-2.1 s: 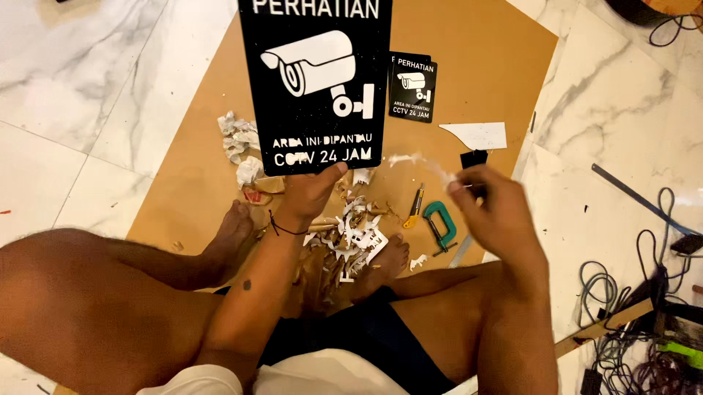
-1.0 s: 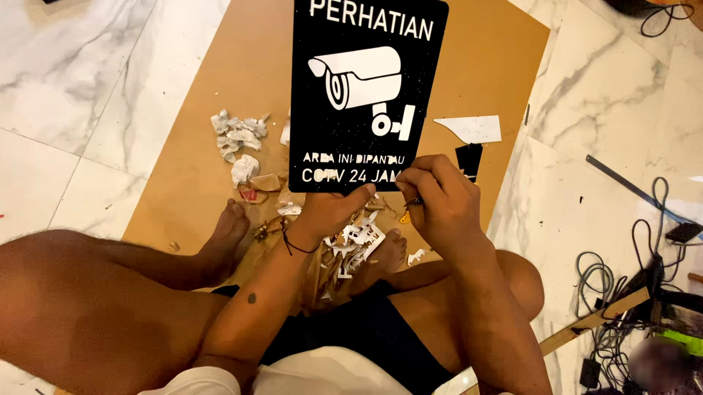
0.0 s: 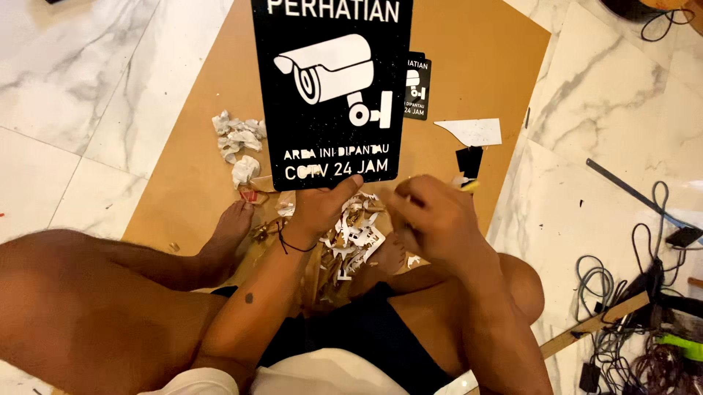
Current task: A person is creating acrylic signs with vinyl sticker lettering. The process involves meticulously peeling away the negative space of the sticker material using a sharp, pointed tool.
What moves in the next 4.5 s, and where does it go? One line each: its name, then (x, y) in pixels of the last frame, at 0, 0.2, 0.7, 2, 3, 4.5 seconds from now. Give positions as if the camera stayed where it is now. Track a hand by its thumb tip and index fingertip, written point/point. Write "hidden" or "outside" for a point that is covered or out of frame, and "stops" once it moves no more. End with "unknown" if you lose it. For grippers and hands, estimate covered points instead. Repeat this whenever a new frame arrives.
large black CCTV sign: (334, 90) (330, 88) (340, 93) (348, 98) (347, 102) (386, 97)
dark pointed craft knife: (422, 208) (407, 214) (426, 183) (410, 202) (415, 201) (434, 188)
left hand: (356, 178)/(355, 176) (350, 193)/(348, 188) (358, 185)/(355, 182) (362, 178)/(362, 169) (367, 179)/(366, 163) (355, 164)/(360, 145)
right hand: (395, 201)/(381, 195) (392, 200)/(383, 180) (416, 183)/(406, 167) (396, 179)/(385, 179) (395, 181)/(388, 178) (416, 168)/(411, 162)

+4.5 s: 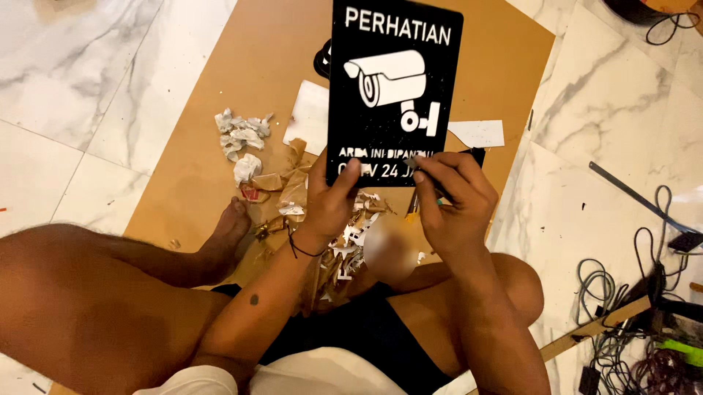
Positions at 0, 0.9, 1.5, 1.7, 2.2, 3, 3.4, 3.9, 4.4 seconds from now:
large black CCTV sign: (390, 94) (355, 93) (331, 95) (330, 95) stops
dark pointed craft knife: (437, 187) (413, 195) (404, 195) (404, 196) stops
left hand: (358, 161)/(363, 143) (368, 178)/(349, 144) (358, 175)/(333, 153) (360, 176)/(334, 153) (364, 171)/(335, 151) (363, 171)/(333, 151) (364, 171)/(333, 150) (368, 171)/(335, 149) (347, 167)/(328, 150)
right hand: (420, 167)/(415, 160) (399, 172)/(393, 169) (392, 178)/(384, 176) (391, 177)/(382, 175) (386, 179)/(377, 179) (390, 178)/(381, 176) (387, 177)/(379, 179) (387, 176)/(380, 177) (383, 181)/(377, 176)

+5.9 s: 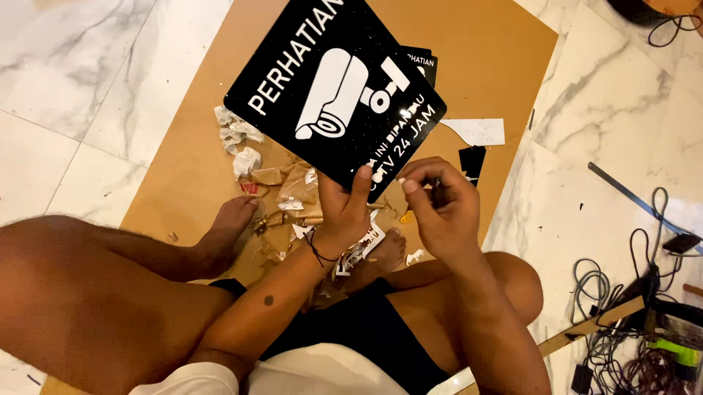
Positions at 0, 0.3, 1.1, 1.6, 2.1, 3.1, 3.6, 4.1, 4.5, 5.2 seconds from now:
dark pointed craft knife: (431, 189) (425, 191) (417, 194) (413, 196) (416, 191) (418, 192) (491, 181) (467, 183) (410, 194) (407, 196)
left hand: (363, 165)/(349, 139) (372, 167)/(353, 148) (384, 174)/(362, 152) (383, 174)/(358, 156) (372, 167)/(355, 146) (371, 169)/(373, 148) (361, 172)/(358, 160) (352, 180)/(348, 167) (355, 185)/(351, 169) (368, 180)/(362, 168)
right hand: (408, 178)/(410, 182) (421, 176)/(406, 165) (404, 173)/(397, 173) (399, 174)/(392, 175) (400, 174)/(393, 174) (401, 178)/(400, 184) (476, 160)/(467, 152) (462, 167)/(455, 132) (395, 177)/(390, 173) (396, 175)/(387, 177)

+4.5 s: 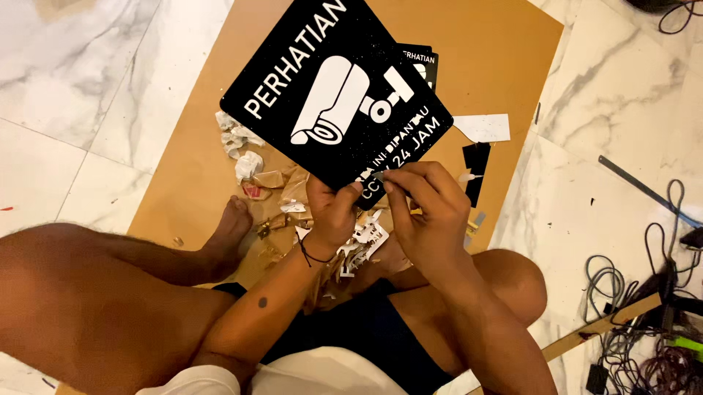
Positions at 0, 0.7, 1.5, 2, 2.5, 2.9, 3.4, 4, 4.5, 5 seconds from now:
left hand: (353, 187)/(347, 170) (364, 181)/(358, 168) (348, 176)/(348, 167) (337, 171)/(359, 165) (338, 169)/(359, 154) (360, 191)/(362, 171) (358, 189)/(361, 172) (357, 187)/(360, 173) (361, 189)/(365, 167) (359, 193)/(365, 170)

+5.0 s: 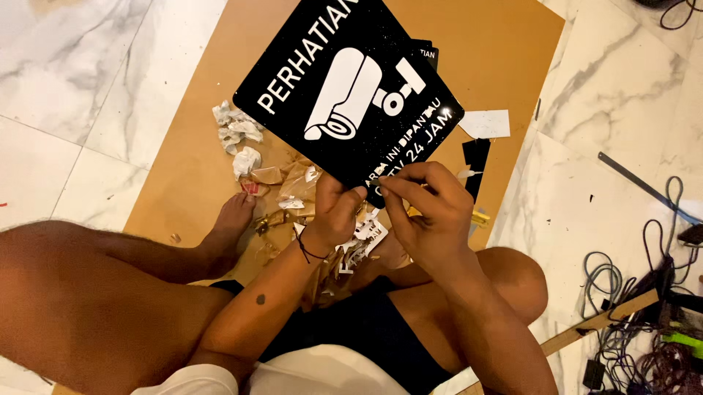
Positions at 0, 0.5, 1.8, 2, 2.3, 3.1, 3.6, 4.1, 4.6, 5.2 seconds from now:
large black CCTV sign: (353, 94) (353, 94) (355, 95) (356, 97) (363, 103) (321, 95) (321, 100) (329, 108) (332, 110) (334, 111)
dark pointed craft knife: (403, 200) (403, 200) (431, 187) (426, 192) (413, 194) (421, 198) (416, 187) (415, 192) (410, 193) (410, 194)
left hand: (358, 191)/(364, 168) (356, 191)/(361, 169) (359, 184)/(366, 164) (359, 186)/(365, 170) (359, 190)/(369, 173) (352, 171)/(335, 153) (358, 171)/(338, 150) (366, 180)/(346, 159) stops
right hand: (388, 181)/(379, 182) (389, 180)/(379, 181) (407, 174)/(410, 159) (394, 178)/(398, 164) (388, 174)/(388, 174) (404, 176)/(393, 163) (422, 186)/(398, 147) (391, 175)/(392, 171) stops

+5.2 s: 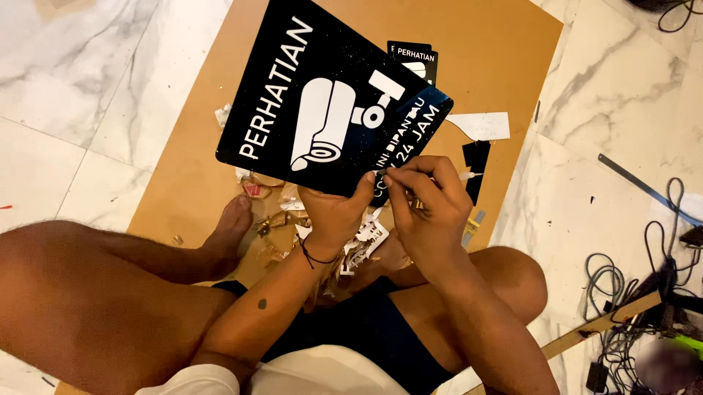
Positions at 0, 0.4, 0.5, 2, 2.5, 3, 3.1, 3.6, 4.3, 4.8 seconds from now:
dark pointed craft knife: (410, 193) (407, 195) (407, 195) (451, 183) (429, 186) (427, 186) (423, 191) (422, 188) (433, 184) (431, 185)
left hand: (372, 178)/(350, 159) (374, 177)/(352, 159) (374, 179)/(352, 162) (352, 171)/(335, 150) (356, 175)/(339, 151) (355, 176)/(337, 152) (356, 173)/(339, 151) (372, 173)/(351, 147) (363, 173)/(344, 145) (363, 172)/(346, 145)
right hand: (391, 170)/(387, 171) (389, 172)/(386, 173) (388, 172)/(385, 173) (425, 158)/(429, 158) (407, 158)/(404, 160) (405, 159)/(403, 163) (398, 163)/(398, 167) (396, 165)/(394, 168) (412, 156)/(407, 157) (408, 159)/(405, 160)

